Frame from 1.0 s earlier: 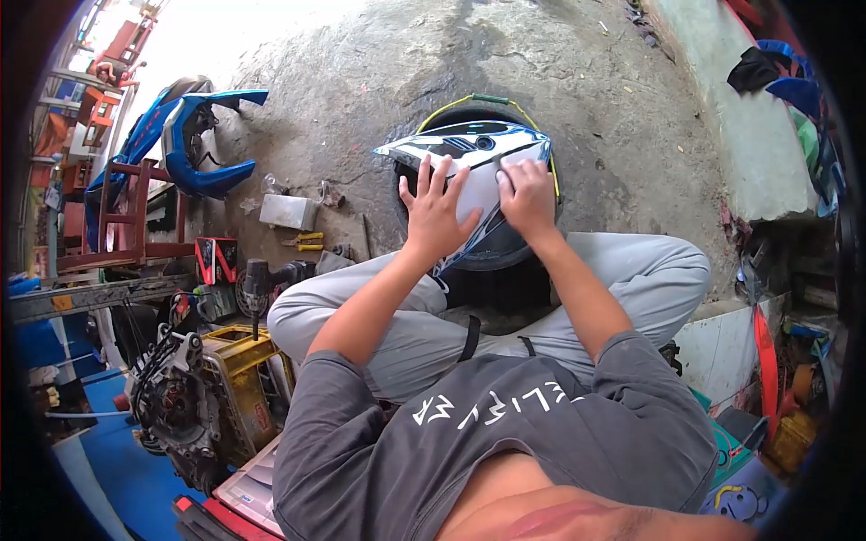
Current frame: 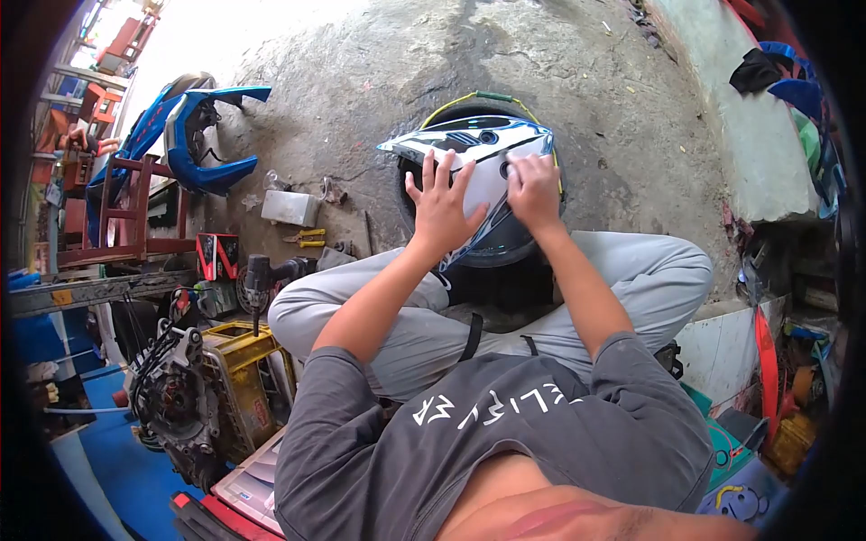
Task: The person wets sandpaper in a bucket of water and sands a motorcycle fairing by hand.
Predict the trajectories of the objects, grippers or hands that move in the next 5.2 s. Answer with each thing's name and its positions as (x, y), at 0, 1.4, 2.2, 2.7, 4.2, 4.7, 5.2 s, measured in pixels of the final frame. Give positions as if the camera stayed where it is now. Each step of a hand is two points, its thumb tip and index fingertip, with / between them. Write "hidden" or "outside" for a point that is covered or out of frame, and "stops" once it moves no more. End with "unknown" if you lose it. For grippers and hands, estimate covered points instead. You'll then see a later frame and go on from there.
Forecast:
small grey piece of sandpaper: (514, 161) (540, 148) (544, 144) (517, 160) (530, 155) (577, 86) (508, 160)
left hand: (482, 206)/(471, 163) (482, 207)/(471, 164) (482, 208)/(472, 164) (483, 210)/(472, 164) (477, 216)/(472, 164) (473, 195)/(462, 146) (473, 189)/(492, 136)
right hand: (512, 170)/(513, 158) (527, 157)/(527, 149) (532, 159)/(529, 148) (524, 170)/(514, 157) (528, 162)/(522, 149) (586, 88)/(579, 81) (521, 164)/(513, 159)

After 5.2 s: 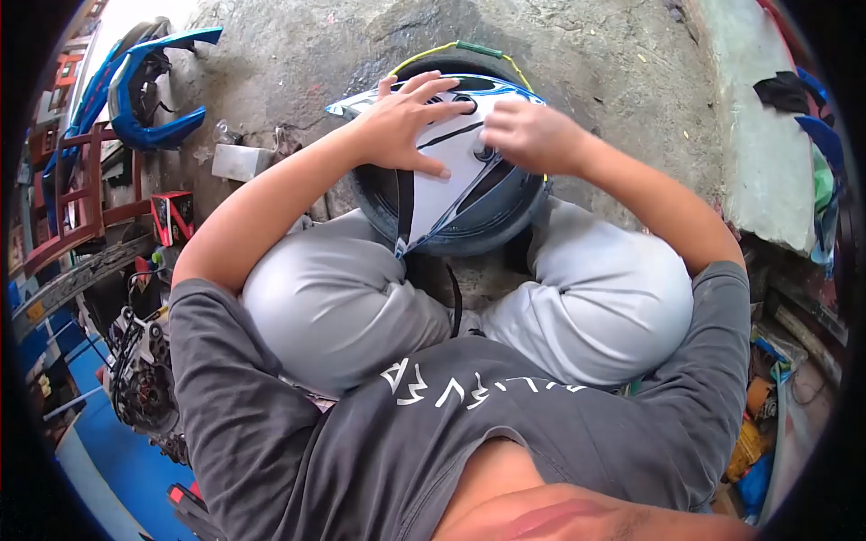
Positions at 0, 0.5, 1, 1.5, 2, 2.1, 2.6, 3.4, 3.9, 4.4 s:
small grey piece of sandpaper: (487, 141) (475, 160) (474, 155) (476, 149) (464, 167) (474, 160) (468, 165) (471, 151) (477, 136) (473, 144)
right hand: (503, 147)/(493, 140) (500, 164)/(480, 148) (498, 162)/(480, 145) (497, 165)/(478, 150) (491, 182)/(475, 171) (494, 172)/(477, 159) (493, 170)/(476, 155) (496, 160)/(479, 145) (500, 152)/(484, 135) (499, 151)/(487, 136)

